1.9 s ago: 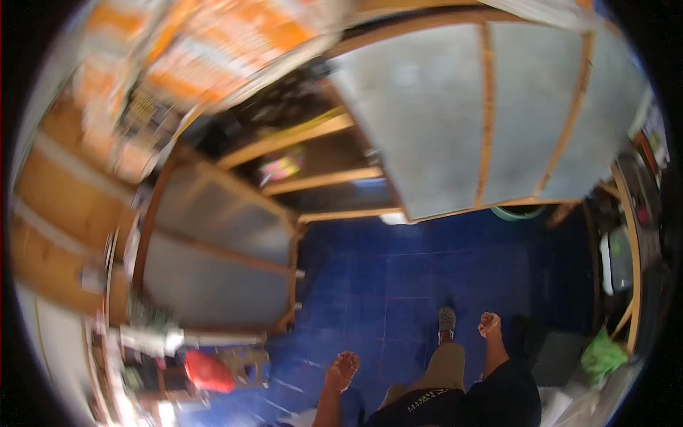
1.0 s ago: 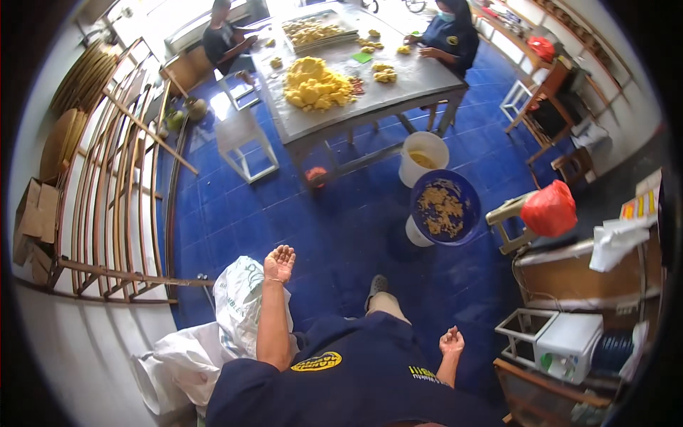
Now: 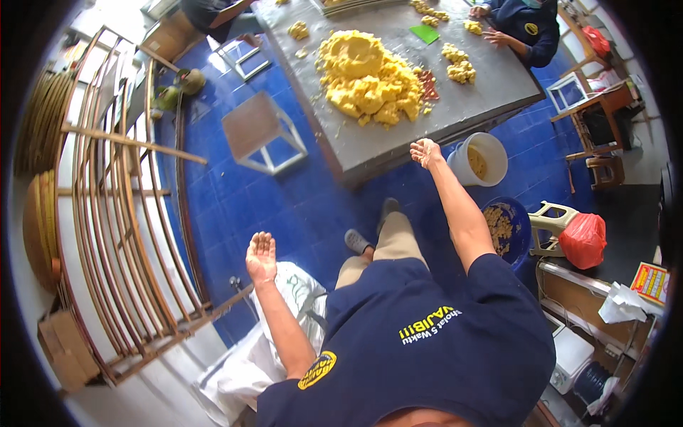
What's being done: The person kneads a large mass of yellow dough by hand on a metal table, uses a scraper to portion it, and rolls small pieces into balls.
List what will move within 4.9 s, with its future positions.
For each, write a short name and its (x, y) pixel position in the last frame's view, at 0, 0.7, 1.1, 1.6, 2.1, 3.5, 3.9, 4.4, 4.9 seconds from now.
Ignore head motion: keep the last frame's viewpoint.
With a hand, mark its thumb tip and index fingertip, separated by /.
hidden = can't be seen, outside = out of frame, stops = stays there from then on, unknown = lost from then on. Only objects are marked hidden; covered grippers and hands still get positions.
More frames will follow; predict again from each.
large yellow dough mass: (369, 79) (369, 79) (369, 79) (369, 79) (369, 79) (369, 79) (369, 79) (369, 79) (351, 66)
red dough scraper: (428, 85) (405, 93) (409, 62) (434, 93) (415, 96) (393, 42) (377, 43) (350, 29) (354, 33)
left hand: (251, 242)/(256, 233) (242, 218)/(248, 211) (249, 189)/(256, 184) (249, 118)/(257, 119) (245, 106)/(252, 107) (304, 62)/(308, 66) (292, 68)/(297, 71) (304, 64)/(308, 69) (399, 76)/(398, 71)
right hand: (417, 140)/(412, 143) (406, 109)/(409, 115) (413, 72)/(417, 75) (441, 105)/(446, 109) (427, 108)/(430, 113) (407, 63)/(405, 62) (394, 57)/(395, 55) (358, 41)/(368, 43) (392, 97)/(400, 102)

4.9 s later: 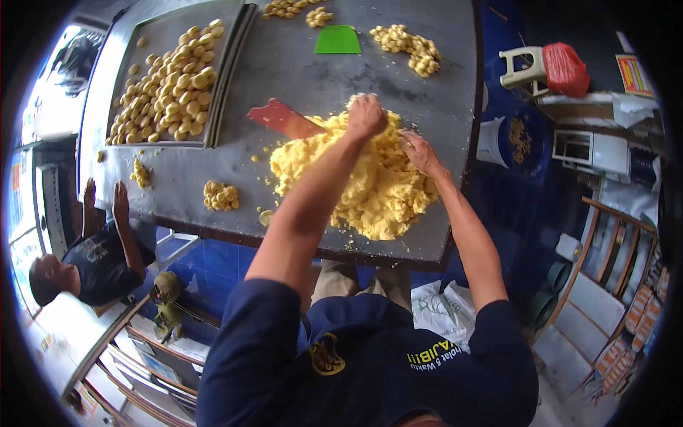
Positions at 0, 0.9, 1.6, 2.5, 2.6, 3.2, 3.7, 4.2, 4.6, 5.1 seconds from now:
large yellow dough mass: (354, 173) (353, 170) (362, 172) (357, 168) (356, 165) (364, 166) (361, 165) (359, 168) (369, 167) (368, 165)
left hand: (387, 111)/(371, 100) (421, 167)/(412, 144) (417, 124)/(413, 122) (422, 173)/(420, 155) (424, 171)/(423, 151) (427, 129)/(422, 125) (439, 168)/(436, 155) (428, 189)/(431, 168) (435, 166)/(435, 155) (437, 157)/(434, 148)
right hand: (401, 141)/(404, 132) (420, 163)/(429, 149) (419, 127)/(423, 125) (432, 165)/(442, 161) (428, 159)/(441, 149) (435, 134)/(435, 130) (435, 173)/(435, 163) (432, 185)/(442, 169) (441, 163)/(446, 151) (445, 157)/(442, 150)

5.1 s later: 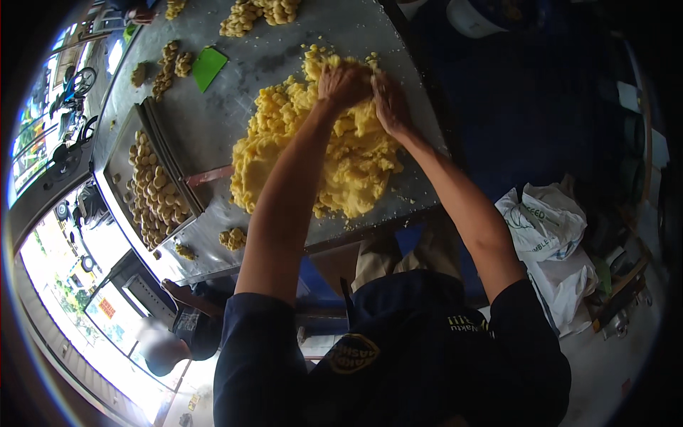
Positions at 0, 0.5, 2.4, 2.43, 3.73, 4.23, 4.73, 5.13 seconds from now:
large yellow dough mass: (318, 141) (302, 150) (268, 181) (286, 158) (305, 153) (303, 141) (297, 154) (298, 152)
left hand: (376, 83)/(368, 74) (349, 158)/(329, 136) (319, 129)/(300, 114) (334, 122)/(315, 105) (356, 89)/(337, 78) (340, 81)/(326, 101) (345, 136)/(339, 124) (375, 159)/(354, 132)
right hand: (374, 81)/(374, 72) (349, 172)/(340, 143) (342, 163)/(326, 124) (351, 161)/(338, 117) (369, 134)/(371, 81) (349, 180)/(344, 132) (368, 207)/(357, 155) (367, 189)/(364, 151)

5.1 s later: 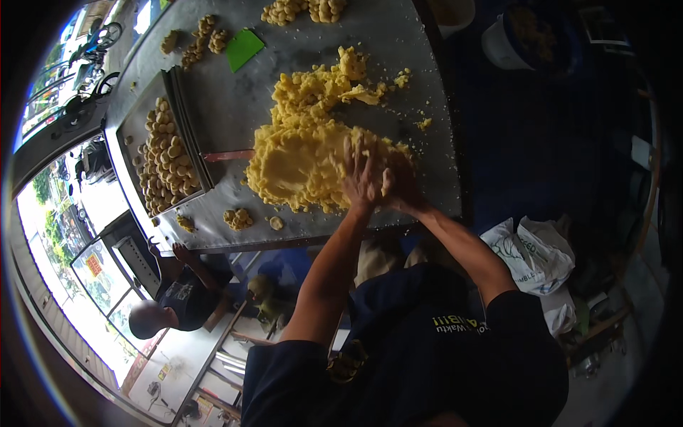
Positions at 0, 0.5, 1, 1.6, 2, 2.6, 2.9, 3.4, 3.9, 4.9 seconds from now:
large yellow dough mass: (318, 149) (321, 140) (331, 137) (327, 145) (321, 144) (318, 144) (322, 140) (320, 142) (317, 150) (315, 147)
left hand: (390, 169)/(374, 141) (381, 125)/(374, 109) (377, 97)/(367, 90) (375, 165)/(372, 143) (381, 202)/(360, 172) (368, 143)/(358, 135) (355, 121)/(350, 120) (359, 114)/(355, 123) (362, 156)/(365, 144) (383, 166)/(360, 153)
right hand: (376, 195)/(379, 159) (390, 150)/(386, 122) (382, 140)/(389, 99) (389, 193)/(396, 158) (385, 186)/(371, 174) (390, 152)/(387, 131) (401, 135)/(398, 125) (381, 160)/(381, 130) (389, 182)/(386, 142) (388, 168)/(381, 140)

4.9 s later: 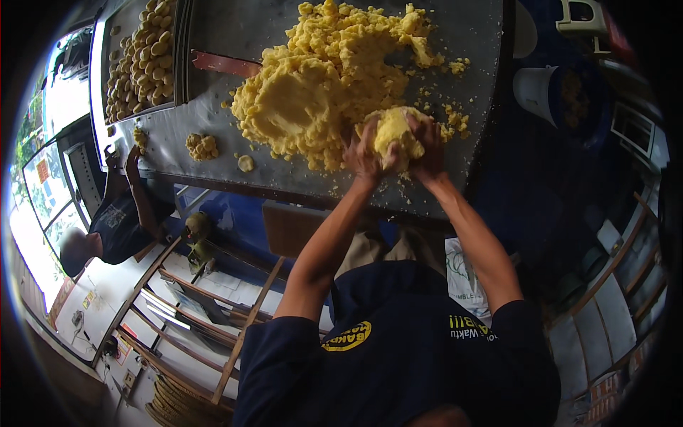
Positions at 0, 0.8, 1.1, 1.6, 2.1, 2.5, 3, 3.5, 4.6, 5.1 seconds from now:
large yellow dough mass: (329, 91) (329, 86) (341, 92) (344, 94) (345, 89) (345, 84) (334, 80) (325, 86) (321, 81) (325, 90)
left hand: (399, 142)/(377, 117) (388, 100)/(369, 89) (388, 150)/(382, 119) (395, 146)/(386, 116) (416, 174)/(407, 139) (410, 140)/(410, 105) (429, 79)/(415, 76) (430, 140)/(422, 111) (296, 109)/(283, 85) (269, 112)/(269, 94)
right hand: (399, 145)/(407, 114) (406, 121)/(419, 91) (414, 172)/(425, 130) (400, 178)/(412, 139) (397, 169)/(407, 144) (399, 142)/(411, 113) (410, 123)/(434, 78) (394, 144)/(430, 118) (332, 131)/(326, 85) (450, 120)/(470, 105)

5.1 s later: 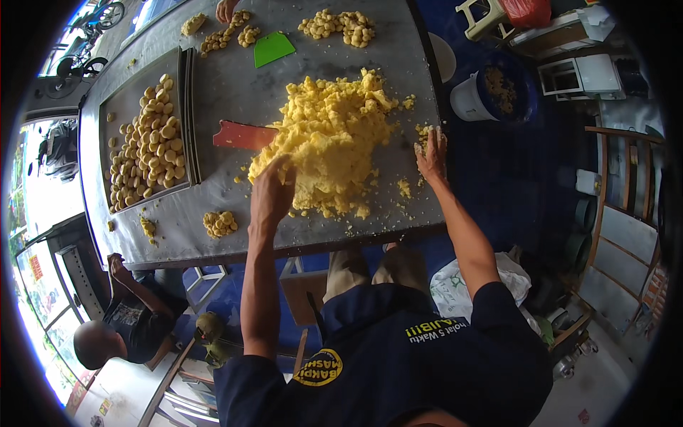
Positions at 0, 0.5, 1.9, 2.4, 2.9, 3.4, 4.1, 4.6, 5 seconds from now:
large yellow dough mass: (323, 144) (323, 145) (316, 156) (326, 157) (318, 159) (320, 162) (320, 164) (321, 166) (329, 163)
left hand: (287, 169)/(281, 158) (287, 138)/(281, 125) (379, 144)/(366, 124) (391, 179)/(381, 157) (391, 196)/(382, 170) (328, 209)/(305, 212) (381, 190)/(359, 176) (372, 142)/(363, 130) (390, 171)/(375, 148)
right hand: (410, 146)/(419, 128) (391, 96)/(402, 83) (380, 142)/(376, 132) (380, 107)/(377, 94) (308, 83)/(299, 77) (363, 90)/(353, 81) (383, 134)/(375, 121) (380, 145)/(371, 134) (387, 173)/(391, 149)

